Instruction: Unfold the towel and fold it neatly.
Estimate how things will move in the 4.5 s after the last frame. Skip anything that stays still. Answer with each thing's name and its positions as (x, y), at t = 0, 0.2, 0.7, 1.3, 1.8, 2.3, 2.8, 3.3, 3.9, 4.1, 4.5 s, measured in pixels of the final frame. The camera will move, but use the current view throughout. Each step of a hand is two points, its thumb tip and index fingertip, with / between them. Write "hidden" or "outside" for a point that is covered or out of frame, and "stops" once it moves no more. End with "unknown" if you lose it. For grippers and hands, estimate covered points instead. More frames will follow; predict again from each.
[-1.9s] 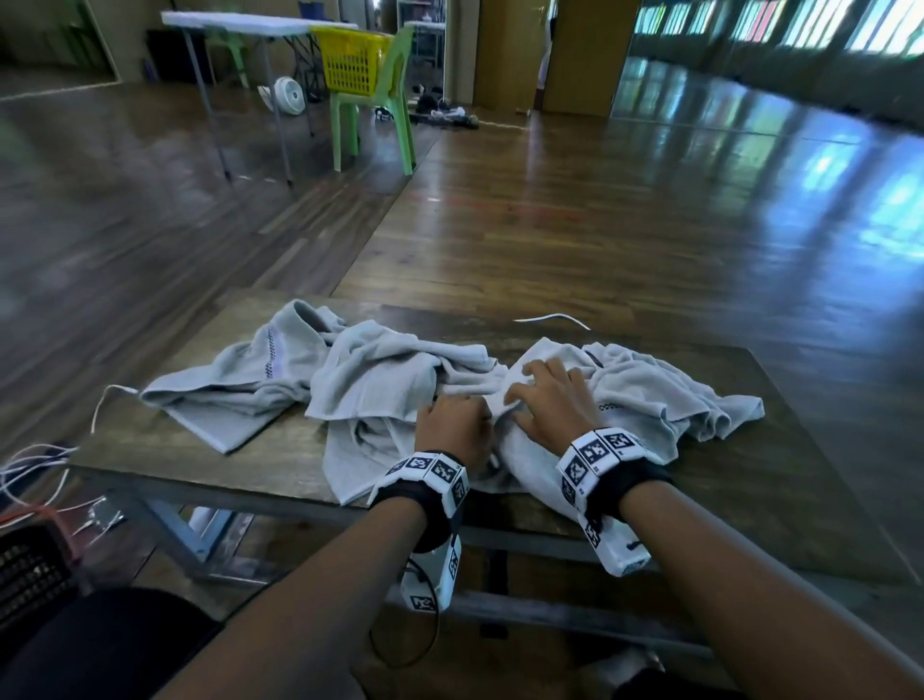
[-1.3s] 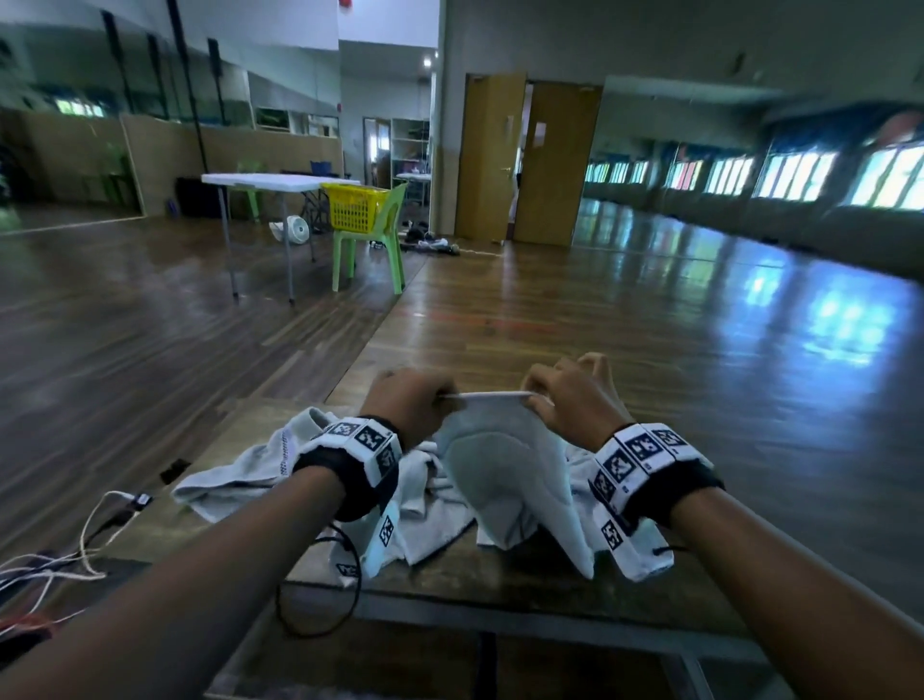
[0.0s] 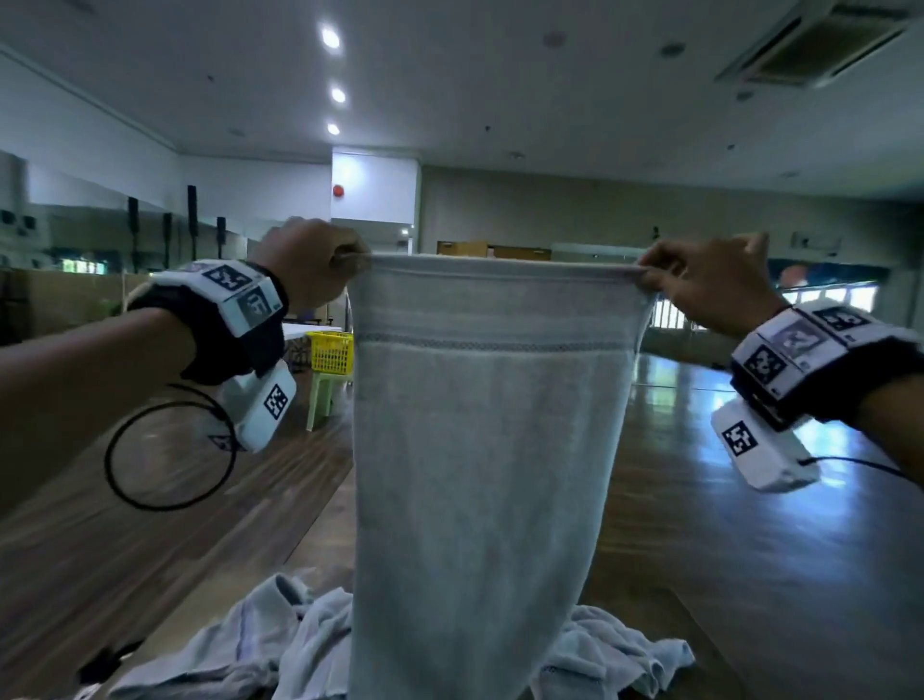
grey towel with checkered stripe: (488, 469) (494, 472) (475, 521) (451, 697) outside outside outside (455, 675) (467, 674) (460, 676) (466, 637)
left hand: (360, 255)/(362, 261) (368, 259)/(371, 264) (370, 333)/(377, 335) (348, 640)/(342, 642) outside outside outside (346, 699)/(345, 699) (356, 519)/(352, 517) (352, 520)/(342, 522) (348, 542)/(337, 547)
right hand: (635, 265)/(635, 265) (618, 267)/(622, 268) (581, 342)/(583, 344) (565, 650)/(555, 651) outside outside outside outside (618, 555)/(621, 552) (616, 562)/(619, 560) (609, 577)/(594, 571)

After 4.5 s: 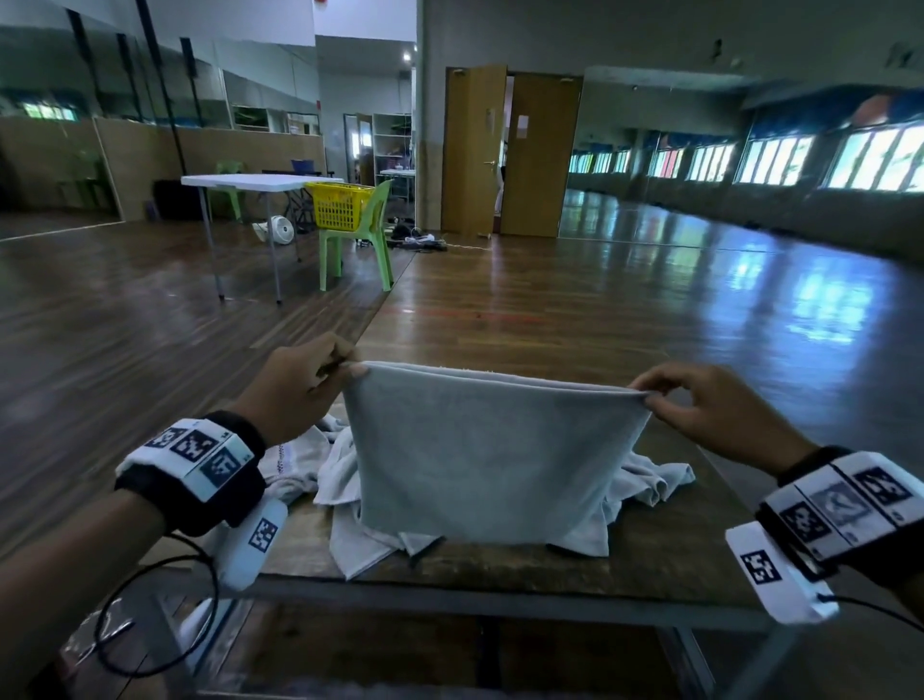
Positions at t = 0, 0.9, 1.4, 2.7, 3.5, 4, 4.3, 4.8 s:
grey towel with checkered stripe: (491, 452) (469, 511) (466, 539) (453, 532) (460, 532) (475, 543) stops
left hand: (365, 366)/(354, 370) (376, 426)/(378, 428) (378, 568)/(376, 547) (514, 570)/(521, 542) (515, 575)/(521, 546) (388, 559)/(396, 534) (372, 561)/(384, 534) (360, 537)/(359, 541)
right hand: (643, 401)/(627, 396) (579, 453)/(570, 451) (572, 566)/(561, 549) (556, 551)/(560, 549) (572, 589)/(578, 589) (584, 574)/(573, 551) (581, 566)/(573, 550) (583, 569)/(581, 561)

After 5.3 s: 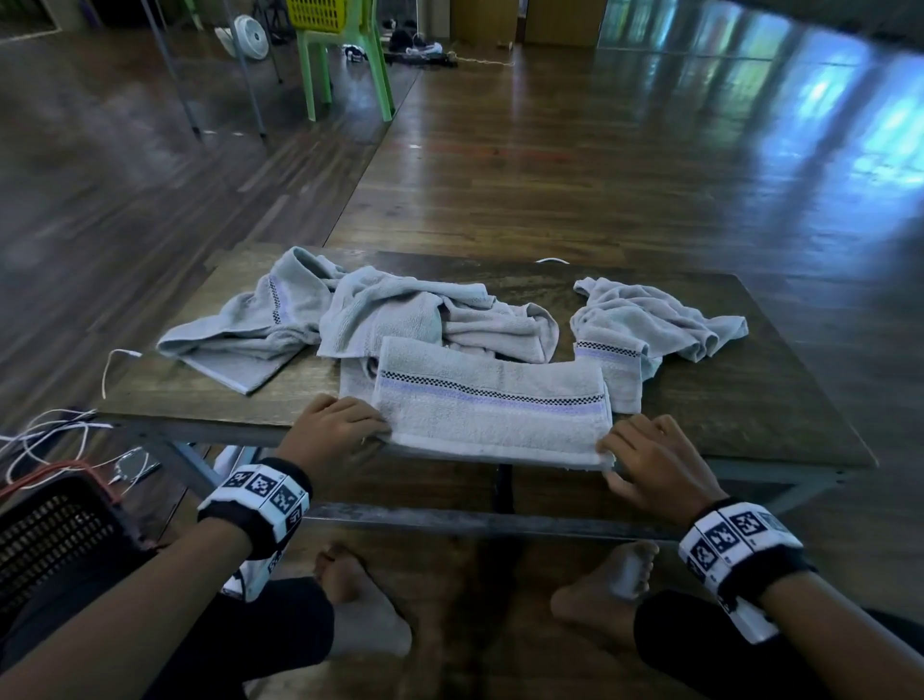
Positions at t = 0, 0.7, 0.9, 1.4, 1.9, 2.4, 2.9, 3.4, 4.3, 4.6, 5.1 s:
grey towel with checkered stripe: (492, 407) (490, 402) (496, 398) (502, 425) (500, 422) (496, 422) (497, 419) (482, 403) (473, 401) (473, 402) (480, 398)
left hand: (381, 445)/(384, 440) (371, 433)/(375, 423) (371, 405)/(374, 392) (389, 368)/(388, 370) (444, 375)/(443, 359) (428, 362)/(432, 365) (392, 356)/(399, 353) (473, 405)/(450, 365) (586, 504)/(580, 450) (591, 480)/(586, 445) (599, 461)/(592, 451)
right hand: (613, 480)/(609, 456) (616, 447)/(613, 423) (645, 409)/(638, 393) (624, 374)/(631, 390) (554, 371)/(548, 361) (546, 364)/(546, 366) (582, 360)/(578, 360) (507, 416)/(507, 379) (592, 368)/(588, 362) (585, 372)/(586, 365) (584, 369)/(588, 360)

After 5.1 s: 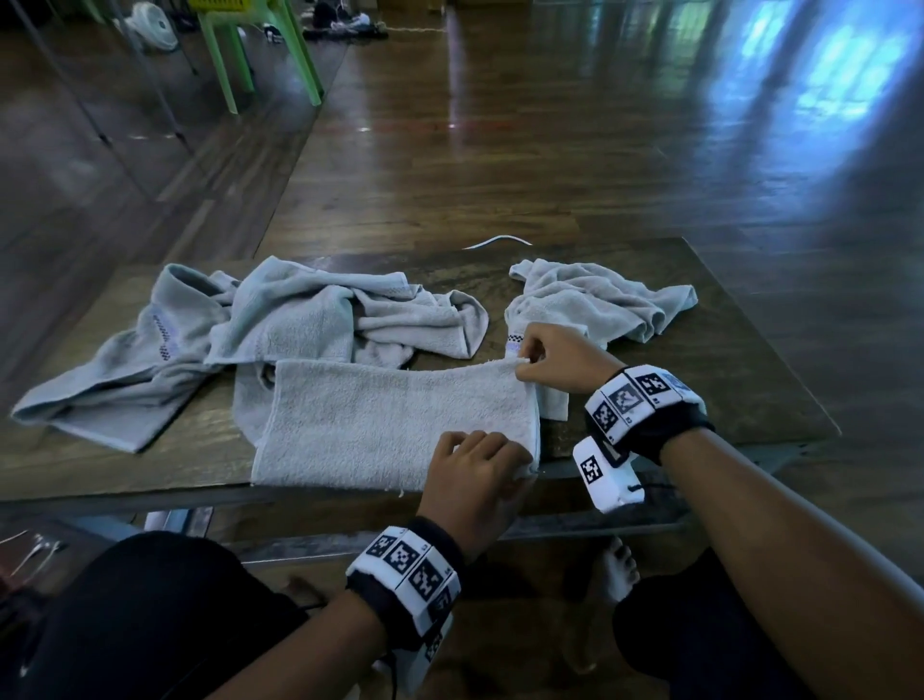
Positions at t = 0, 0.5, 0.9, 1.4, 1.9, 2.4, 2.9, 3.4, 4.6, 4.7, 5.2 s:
grey towel with checkered stripe: (399, 423) (343, 417) (319, 428) (321, 431) (322, 432) (318, 423) (436, 435) (457, 436) stops
left hand: (535, 481)/(527, 470) (413, 459)/(406, 454) (271, 461)/(260, 470) (245, 462)/(245, 462) (269, 462)/(256, 471) (248, 444)/(234, 450) (375, 365)/(362, 366) (410, 373)/(407, 368) (407, 368)/(415, 367) (431, 385)/(437, 381) (448, 413)/(427, 369)
right hand: (516, 371)/(521, 360) (471, 349)/(436, 340) (317, 352)/(319, 344) (282, 363)/(295, 360) (281, 375)/(303, 367) (303, 345)/(306, 337) (481, 360)/(481, 365) (492, 370)/(497, 362) (478, 371)/(483, 375) (469, 381)/(479, 378) (473, 405)/(478, 366)

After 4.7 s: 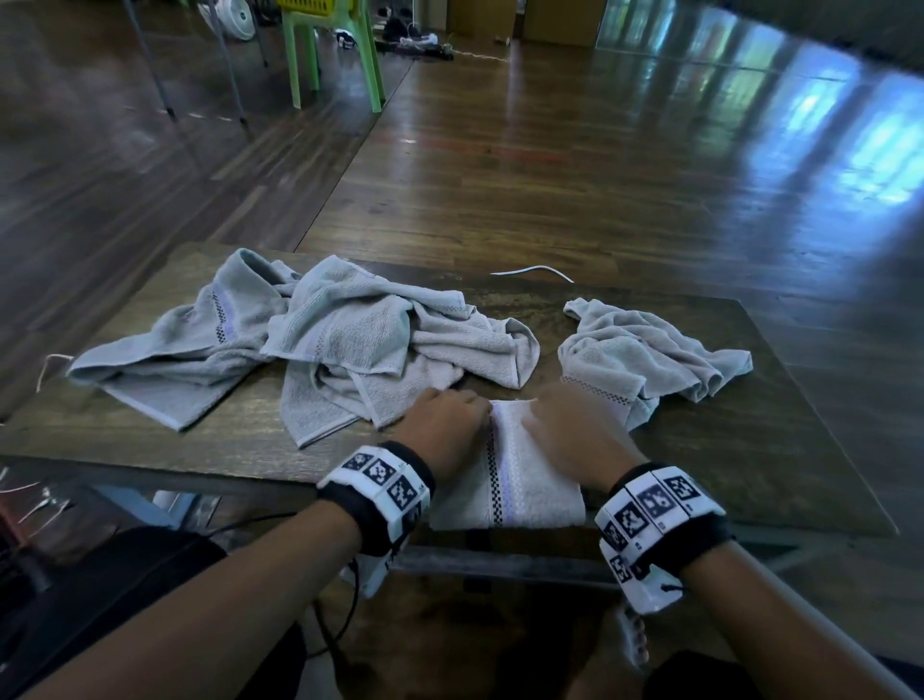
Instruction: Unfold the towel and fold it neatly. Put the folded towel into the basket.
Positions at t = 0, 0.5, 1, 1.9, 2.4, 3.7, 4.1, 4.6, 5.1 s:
grey towel with checkered stripe: (507, 466) (507, 464) (503, 463) (480, 462) (483, 466) outside outside outside outside
left hand: (486, 413)/(489, 408) (498, 444)/(479, 394) (436, 432)/(431, 409) (427, 443)/(412, 431) (407, 452)/(403, 426) outside outside outside outside
right hand: (524, 415)/(530, 413) (523, 439)/(530, 399) (569, 423)/(568, 431) (524, 441)/(528, 455) (555, 443)/(547, 425) outside outside outside (28, 608)/(39, 605)

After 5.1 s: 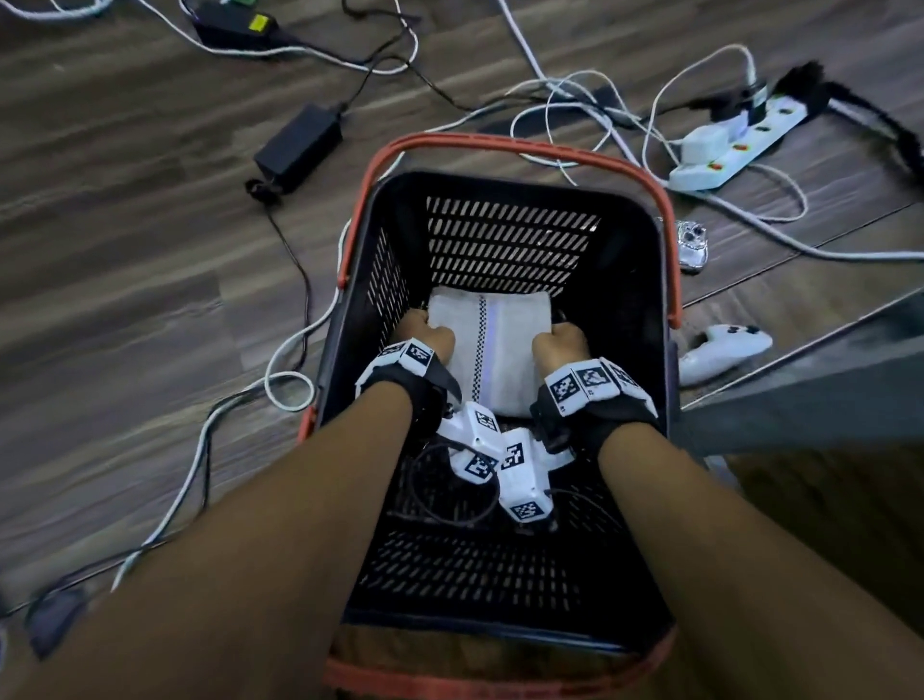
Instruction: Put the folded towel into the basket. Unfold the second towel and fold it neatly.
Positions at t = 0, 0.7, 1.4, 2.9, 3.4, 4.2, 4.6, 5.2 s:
left hand: (439, 331)/(436, 321) (470, 335)/(457, 295) (468, 354)/(435, 357) unknown
right hand: (542, 343)/(536, 340) (514, 344)/(528, 300) (517, 405)/(538, 408) unknown

